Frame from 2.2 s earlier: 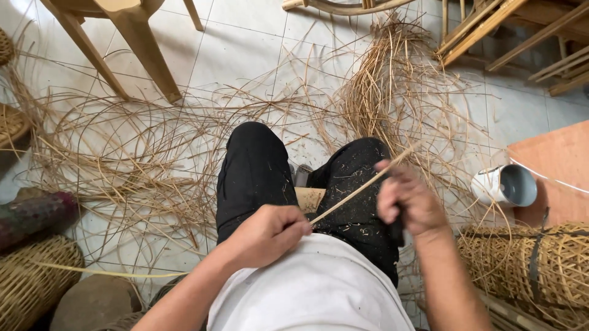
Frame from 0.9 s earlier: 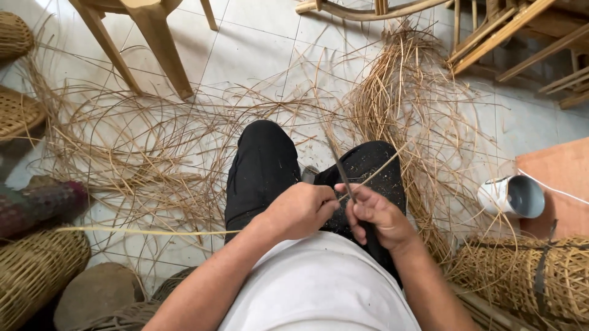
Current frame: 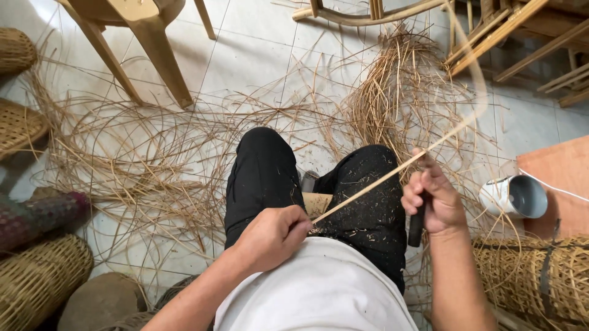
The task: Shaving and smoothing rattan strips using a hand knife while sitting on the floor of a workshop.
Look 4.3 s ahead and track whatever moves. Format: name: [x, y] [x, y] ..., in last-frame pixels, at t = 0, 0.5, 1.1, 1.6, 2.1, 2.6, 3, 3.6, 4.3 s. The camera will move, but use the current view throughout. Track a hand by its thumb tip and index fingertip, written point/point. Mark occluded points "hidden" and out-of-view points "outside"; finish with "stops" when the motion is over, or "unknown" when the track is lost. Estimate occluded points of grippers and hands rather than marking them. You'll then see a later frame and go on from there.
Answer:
black-handled knife: [421, 182] [452, 174] [384, 187] [402, 194] [345, 211] [371, 219] [401, 192] [398, 192] [361, 193]
long thin rattan strip: [405, 165] [413, 160] [393, 177] [400, 166] [391, 159] [341, 171] [400, 166] [400, 158] [400, 171]
left hand: [305, 227]/[305, 232] [287, 230]/[286, 234] [301, 218]/[300, 221] [300, 236]/[298, 238] [314, 227]/[312, 230] [291, 226]/[291, 229] [289, 242]/[286, 244] [290, 237]/[288, 239] [312, 217]/[315, 218]
right hand: [423, 175]/[415, 151] [457, 157]/[448, 143] [386, 189]/[372, 172] [398, 192]/[387, 170] [350, 223]/[332, 200] [372, 230]/[351, 207] [398, 184]/[383, 167] [395, 182]/[379, 163] [366, 203]/[352, 185]

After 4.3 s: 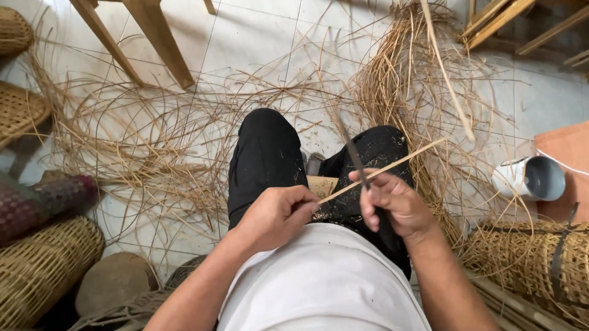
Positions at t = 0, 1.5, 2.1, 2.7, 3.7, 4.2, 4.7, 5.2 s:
black-handled knife: [364, 182] [396, 169] [447, 175] [400, 182] [350, 212] [492, 136] [363, 195] [364, 195]
long thin rattan strip: [405, 159] [407, 149] [407, 153] [398, 145] [355, 152] [394, 164] [383, 172] [381, 172]
left hand: [313, 209]/[317, 209] [282, 234]/[282, 238] [250, 238]/[250, 243] [300, 218]/[300, 223] [280, 239]/[280, 238] [240, 251]/[240, 253] [324, 212]/[325, 212] [306, 224]/[303, 226]
right hand: [370, 193]/[355, 174] [397, 178]/[384, 150] [454, 163]/[433, 148] [394, 178]/[378, 152] [359, 225]/[339, 214] [506, 111]/[497, 100] [365, 202]/[353, 177] [371, 204]/[357, 180]

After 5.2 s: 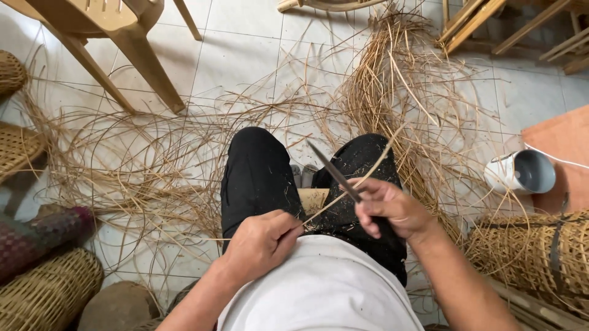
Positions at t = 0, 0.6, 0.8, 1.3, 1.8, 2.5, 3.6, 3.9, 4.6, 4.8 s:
black-handled knife: [355, 196] [332, 215] [374, 190] [345, 213] [348, 203] [335, 209] [405, 184] [372, 212] [345, 199] [427, 162]
long thin rattan strip: [370, 173] [367, 177] [374, 173] [375, 175] [371, 168] [367, 174] [376, 171] [352, 161] [361, 169] [380, 166]
left hand: [298, 230]/[296, 231] [307, 218]/[305, 217] [312, 212]/[311, 213] [317, 221]/[321, 217] [315, 223]/[308, 228] [317, 212]/[316, 213] [282, 244]/[283, 241] [289, 225]/[289, 226] [312, 220]/[314, 224] [281, 236]/[281, 240]
right hand: [363, 204]/[348, 182] [340, 225]/[320, 204] [373, 190]/[357, 170] [344, 221]/[328, 197] [354, 215]/[335, 195] [346, 221]/[327, 196] [400, 178]/[386, 157] [369, 212]/[344, 186] [350, 207]/[334, 186] [420, 160]/[401, 136]

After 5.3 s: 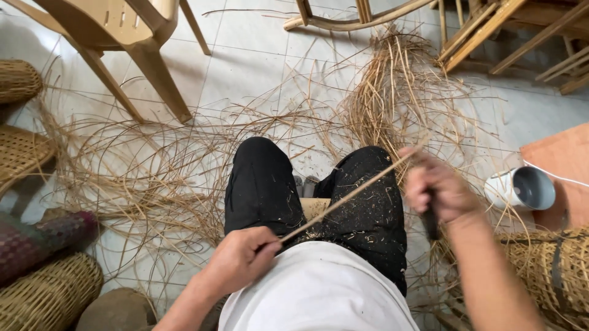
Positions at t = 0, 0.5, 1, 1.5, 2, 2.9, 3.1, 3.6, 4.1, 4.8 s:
black-handled knife: [426, 182] [350, 202] [338, 215] [332, 218] [377, 202] [367, 219] [352, 226] [459, 233] [495, 192] [310, 198]
long thin rattan strip: [382, 174] [359, 173] [369, 178] [369, 158] [386, 171] [379, 184] [376, 208] [348, 191] [340, 208] [256, 210]
left hand: [275, 251]/[276, 252] [318, 216]/[322, 216] [316, 227]/[317, 229] [293, 230]/[295, 233] [289, 182]/[295, 161] [325, 220]/[332, 218] [319, 240]/[325, 239] [284, 237]/[290, 238] [268, 255]/[273, 256] [55, 193]/[58, 188]
right hand: [422, 172]/[405, 152] [353, 213]/[337, 188] [348, 222]/[334, 200] [336, 227]/[315, 202] [392, 198]/[388, 210] [372, 234]/[356, 193] [361, 244]/[340, 212] [447, 227]/[428, 187] [497, 191]/[492, 157] [310, 214]/[311, 211]

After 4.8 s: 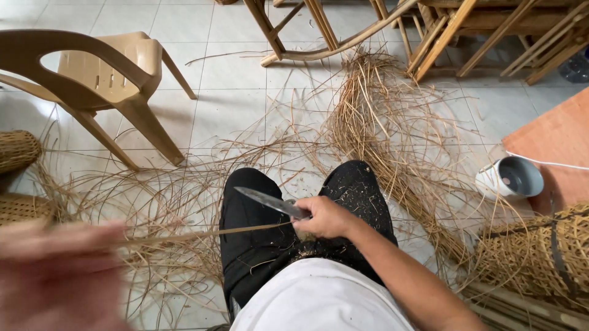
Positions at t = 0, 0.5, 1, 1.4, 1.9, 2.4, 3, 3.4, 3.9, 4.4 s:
black-handled knife: [294, 211] [378, 169] [422, 173] [354, 189] [460, 172] [460, 166] [377, 191] [367, 194] [436, 137] hidden
long thin rattan strip: [239, 230] [296, 208] [334, 230] [338, 201] [336, 202] [324, 190] [277, 184] [343, 179] [363, 178] [88, 171]
right hand: [296, 225]/[297, 223] [376, 176]/[376, 176] [414, 186]/[420, 183] [347, 204]/[351, 193] [442, 183]/[442, 170] [443, 180]/[445, 173] [369, 219]/[353, 211] [375, 196]/[341, 195] [436, 120]/[425, 101] unknown

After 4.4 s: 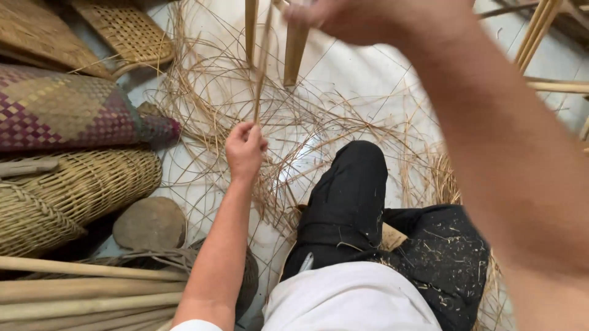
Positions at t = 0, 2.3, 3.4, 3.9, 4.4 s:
long thin rattan strip: hidden hidden outside [426, 268] outside
left hand: [260, 128]/[259, 123] [256, 187]/[253, 169] outside unknown

